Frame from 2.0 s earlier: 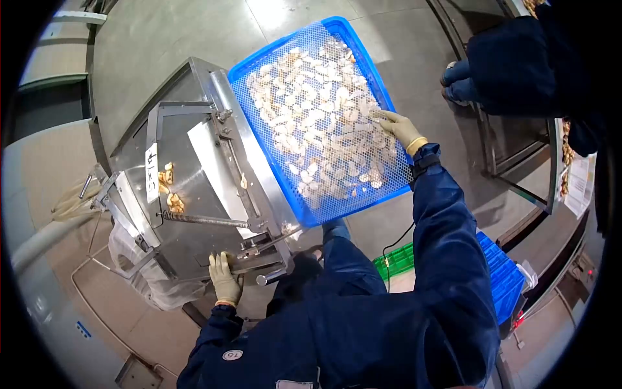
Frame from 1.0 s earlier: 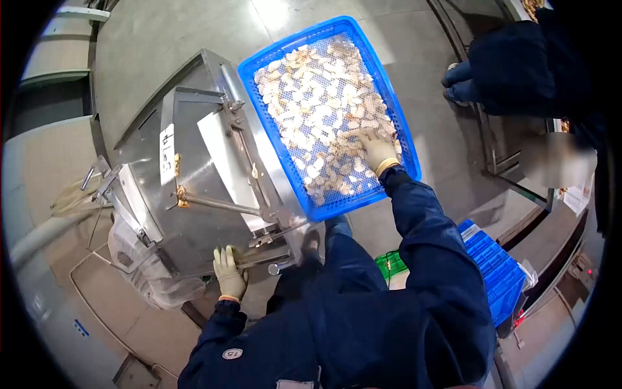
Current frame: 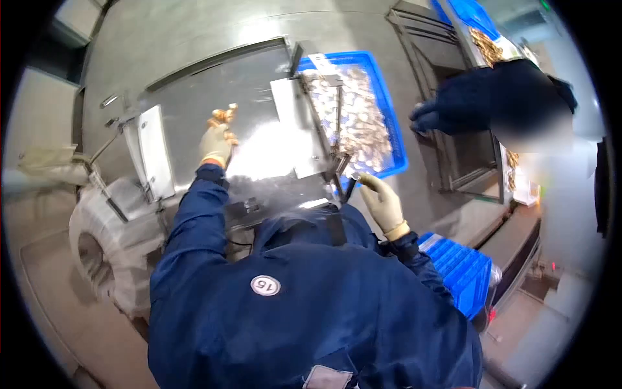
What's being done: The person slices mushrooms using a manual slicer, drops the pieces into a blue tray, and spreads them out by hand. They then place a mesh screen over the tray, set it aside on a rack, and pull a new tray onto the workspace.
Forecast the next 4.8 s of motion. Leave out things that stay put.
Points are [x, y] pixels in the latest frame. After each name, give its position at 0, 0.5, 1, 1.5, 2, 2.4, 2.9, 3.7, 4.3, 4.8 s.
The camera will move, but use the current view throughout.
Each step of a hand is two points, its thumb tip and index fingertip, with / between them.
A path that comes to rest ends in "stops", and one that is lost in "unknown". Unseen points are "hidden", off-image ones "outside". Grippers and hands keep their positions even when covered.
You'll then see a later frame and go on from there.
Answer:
brown mushroom chunk: [223, 127] [274, 126] [309, 123] [313, 123] [316, 123] [316, 123] [312, 123] [314, 123] [313, 123] [313, 128]
left hand: [228, 136]/[228, 132] [284, 128]/[285, 126] [307, 132]/[302, 124] [313, 124]/[309, 121] [314, 124]/[309, 122] [314, 122]/[310, 120] [311, 124]/[310, 119] [315, 124]/[309, 120] [312, 125]/[305, 118] [309, 120]/[306, 116]
right hand: [362, 189]/[365, 175] [350, 186]/[353, 167] [350, 183]/[350, 169] [355, 164]/[355, 153] [355, 166]/[352, 159] [356, 162]/[353, 155] [350, 175]/[348, 169] [344, 187]/[344, 181] [348, 179]/[349, 174] [342, 188]/[344, 182]

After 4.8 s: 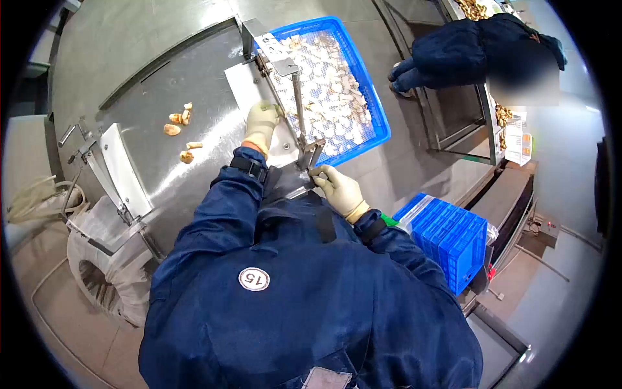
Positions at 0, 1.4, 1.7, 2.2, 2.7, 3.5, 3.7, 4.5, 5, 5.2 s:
round mushroom piece: [186, 157] [274, 107] [272, 108] [275, 111] [276, 109] [277, 109] [278, 109] [277, 110] hidden hidden
left hand: [273, 105]/[271, 100] [274, 111]/[275, 100] [273, 111]/[267, 110] [275, 107]/[270, 108] [274, 104]/[272, 103] [277, 110]/[274, 107] [278, 108]/[273, 106] [275, 105]/[273, 105] [229, 117]/[231, 105] [203, 138]/[202, 137]

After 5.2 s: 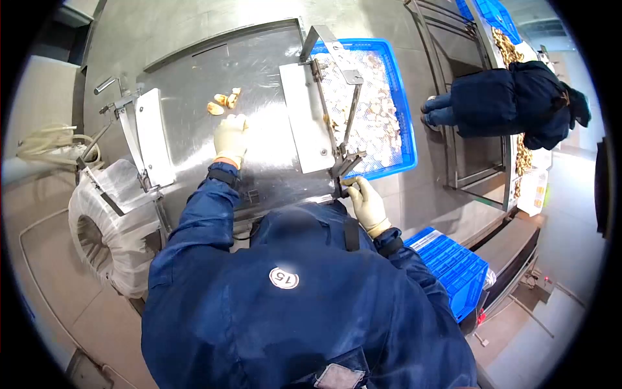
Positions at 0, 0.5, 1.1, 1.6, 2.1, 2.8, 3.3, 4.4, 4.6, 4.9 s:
thin mushroom piece: [243, 123] [312, 100] [317, 106] [319, 108] hidden hidden hidden hidden hidden hidden
large oval mushroom piece: [215, 108] [215, 108] [215, 108] [215, 108] [215, 108] [291, 106] [318, 107] [314, 103] stops
left hand: [246, 125]/[244, 123] [318, 102]/[313, 103] [319, 110]/[319, 109] [320, 108]/[319, 107] [303, 101]/[303, 90] [299, 103]/[288, 104] [318, 109]/[316, 106] stops
right hand: [349, 188]/[348, 182] [353, 186]/[352, 180] [353, 187]/[352, 181] [349, 188]/[351, 182] [352, 187]/[350, 182] [351, 187]/[350, 181] [355, 184]/[355, 179] [360, 178]/[362, 174] [348, 187]/[348, 182] [355, 183]/[356, 180]

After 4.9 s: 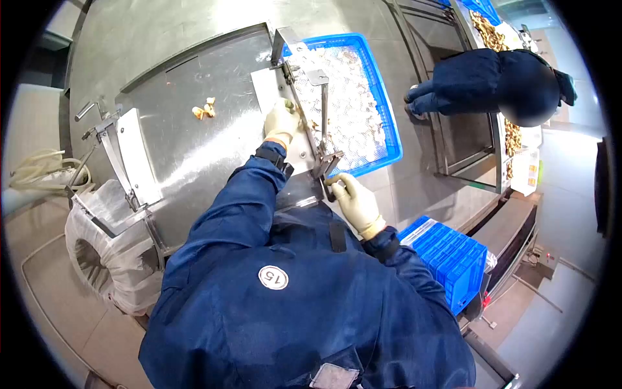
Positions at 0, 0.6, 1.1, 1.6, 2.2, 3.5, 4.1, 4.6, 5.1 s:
metal slicer blade lever: [310, 135] [305, 135] [317, 140] [305, 148] [312, 137] [311, 134] [304, 130] [304, 131] [309, 137]
short brown mushroom piece: [198, 113] [202, 103] [207, 103] [287, 107] [292, 108] [293, 108] hidden hidden hidden
left hand: [296, 111]/[290, 107] [215, 99]/[212, 97] [212, 103]/[210, 102] [293, 108]/[291, 103] [292, 108]/[294, 105] [292, 109]/[290, 108] [274, 90]/[270, 88] [224, 106]/[226, 106] [229, 114]/[225, 114]

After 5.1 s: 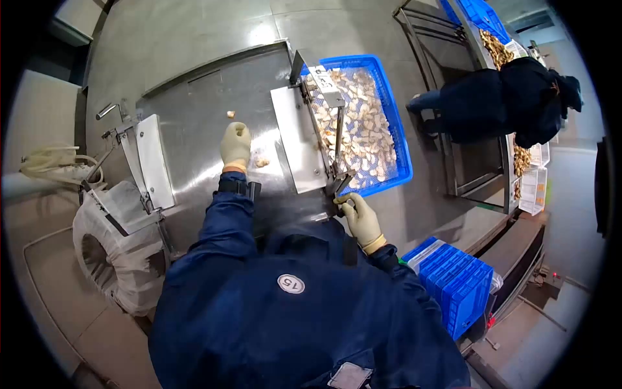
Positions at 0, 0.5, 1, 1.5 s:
small brown mushroom piece: [239, 130] [276, 137] [312, 126] [310, 126]
left hand: [248, 129]/[244, 129] [279, 142]/[277, 133] [311, 125]/[309, 122] [308, 128]/[307, 128]
right hand: [344, 203]/[341, 199] [343, 204]/[340, 200] [343, 205]/[341, 200] [354, 189]/[353, 186]

